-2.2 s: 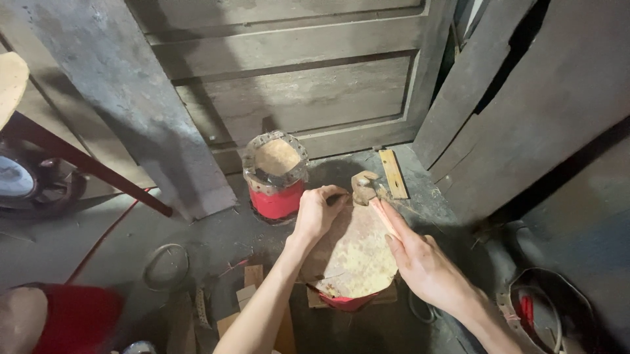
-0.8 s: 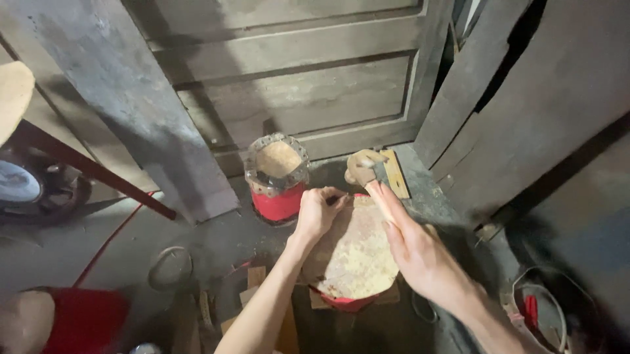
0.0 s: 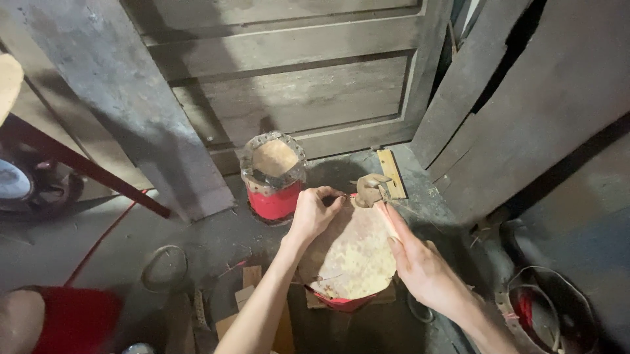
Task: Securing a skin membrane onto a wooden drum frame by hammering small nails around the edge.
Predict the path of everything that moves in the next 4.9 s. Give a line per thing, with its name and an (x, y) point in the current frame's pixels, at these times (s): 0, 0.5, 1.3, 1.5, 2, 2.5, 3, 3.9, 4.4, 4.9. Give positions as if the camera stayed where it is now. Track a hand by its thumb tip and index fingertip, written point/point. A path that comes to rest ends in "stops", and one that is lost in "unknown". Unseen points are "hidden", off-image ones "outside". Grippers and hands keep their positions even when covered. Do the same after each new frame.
claw hammer with wooden handle: (385, 216) (382, 217) (389, 219) (409, 217) (383, 216) (367, 208) (376, 203) (369, 211) (371, 207) (377, 199)
left hand: (342, 198)/(343, 198) (322, 204)/(330, 181) (341, 204)/(341, 196) (339, 205)/(340, 197) (339, 205)/(338, 199) (344, 206)/(342, 204) stops
right hand: (393, 243)/(382, 202) (390, 245)/(383, 203) (398, 247)/(391, 205) (416, 241)/(417, 204) (390, 238)/(378, 196) (387, 227)/(369, 206) (387, 219)/(365, 194) (393, 230)/(372, 209) (385, 228)/(361, 201) (387, 217)/(366, 183)

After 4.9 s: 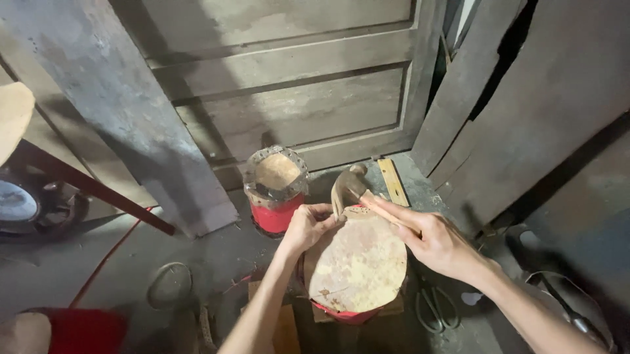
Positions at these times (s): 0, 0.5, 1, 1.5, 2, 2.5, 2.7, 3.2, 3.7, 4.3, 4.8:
claw hammer with wooden handle: (378, 208) (399, 229) (400, 237) (400, 236) (399, 234) (398, 234) (399, 234) (379, 218) (376, 214) (378, 216) (381, 210)
left hand: (347, 218)/(345, 212) (344, 217)/(343, 210) (342, 217)/(343, 199) (352, 210)/(350, 210) (350, 206)/(349, 208) (350, 207)/(349, 209) stops
right hand: (389, 226)/(367, 193) (417, 251)/(396, 220) (421, 254)/(398, 226) (422, 257)/(399, 228) (420, 256)/(397, 226) (418, 255)/(390, 227) (417, 255)/(395, 225) (401, 241)/(380, 217) (389, 239)/(364, 209) (389, 233)/(364, 204) (397, 234)/(370, 205)

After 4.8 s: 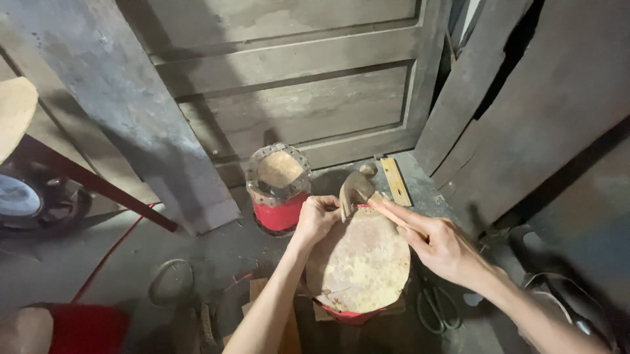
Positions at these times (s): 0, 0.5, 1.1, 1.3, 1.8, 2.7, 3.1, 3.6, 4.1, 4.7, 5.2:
claw hammer with wooden handle: (383, 209) (380, 210) (398, 226) (399, 223) (372, 220) (371, 224) (374, 224) (378, 221) (390, 238) (382, 238) (391, 227)
right hand: (399, 233)/(373, 204) (402, 229)/(383, 197) (410, 250)/(401, 218) (411, 244)/(403, 211) (390, 242)/(365, 205) (389, 248)/(368, 214) (388, 243)/(365, 211) (396, 243)/(372, 209) (406, 266)/(386, 227) (399, 264)/(379, 230) (410, 250)/(397, 216)

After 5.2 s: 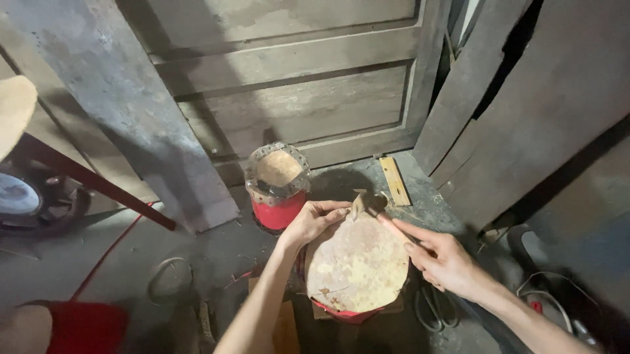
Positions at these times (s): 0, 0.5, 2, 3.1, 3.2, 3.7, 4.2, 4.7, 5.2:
claw hammer with wooden handle: (390, 226) (372, 218) (368, 220) (382, 220) (380, 220) (364, 224) (367, 221) stops
left hand: (344, 211)/(351, 207) (347, 214)/(354, 212) (347, 215)/(344, 230) (345, 211)/(344, 214) (346, 209)/(343, 212) (348, 215)/(348, 211) stops
right hand: (409, 249)/(396, 216) (388, 243)/(374, 205) (385, 247)/(367, 210) (395, 241)/(382, 209) (391, 243)/(378, 208) (378, 244)/(358, 213) (384, 241)/(364, 207) (383, 241)/(365, 208) (386, 238)/(369, 203)

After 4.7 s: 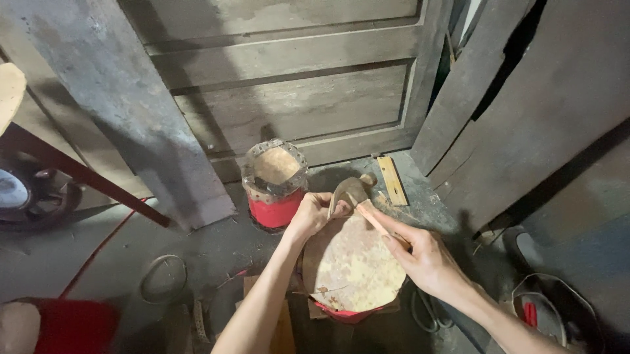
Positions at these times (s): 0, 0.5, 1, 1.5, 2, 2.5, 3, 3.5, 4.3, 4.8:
claw hammer with wooden handle: (371, 217) (370, 215) (372, 221) (382, 216) (431, 238) (439, 314) (448, 331) (448, 331) (448, 331) hidden
left hand: (348, 207)/(346, 209) (347, 207)/(350, 206) (350, 209)/(343, 212) (348, 212)/(349, 209) (342, 212)/(348, 205) (288, 221)/(290, 217) (289, 222)/(302, 214) (327, 243)/(319, 221) (329, 243)/(324, 225) (333, 230)/(335, 198)
right hand: (385, 239)/(367, 206) (387, 236)/(371, 201) (387, 244)/(374, 209) (398, 242)/(376, 203) (431, 266)/(434, 232) (430, 291)/(434, 277) (420, 241)/(417, 227) (374, 218)/(373, 210) (376, 217)/(374, 209) (366, 219)/(366, 211)

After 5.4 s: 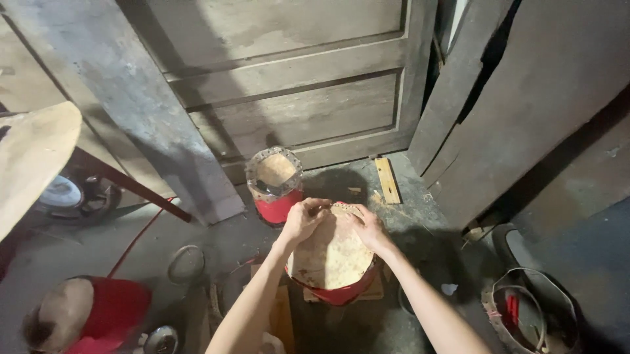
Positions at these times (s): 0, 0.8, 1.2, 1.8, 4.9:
claw hammer with wooden handle: hidden (421, 293) (425, 299) (438, 271) (422, 339)
left hand: (327, 214)/(332, 203) (330, 209)/(333, 203) (329, 208)/(333, 202) (327, 207)/(333, 201) outside
right hand: (351, 215)/(349, 207) (415, 273)/(417, 295) (422, 308)/(431, 313) (435, 275)/(440, 279) outside

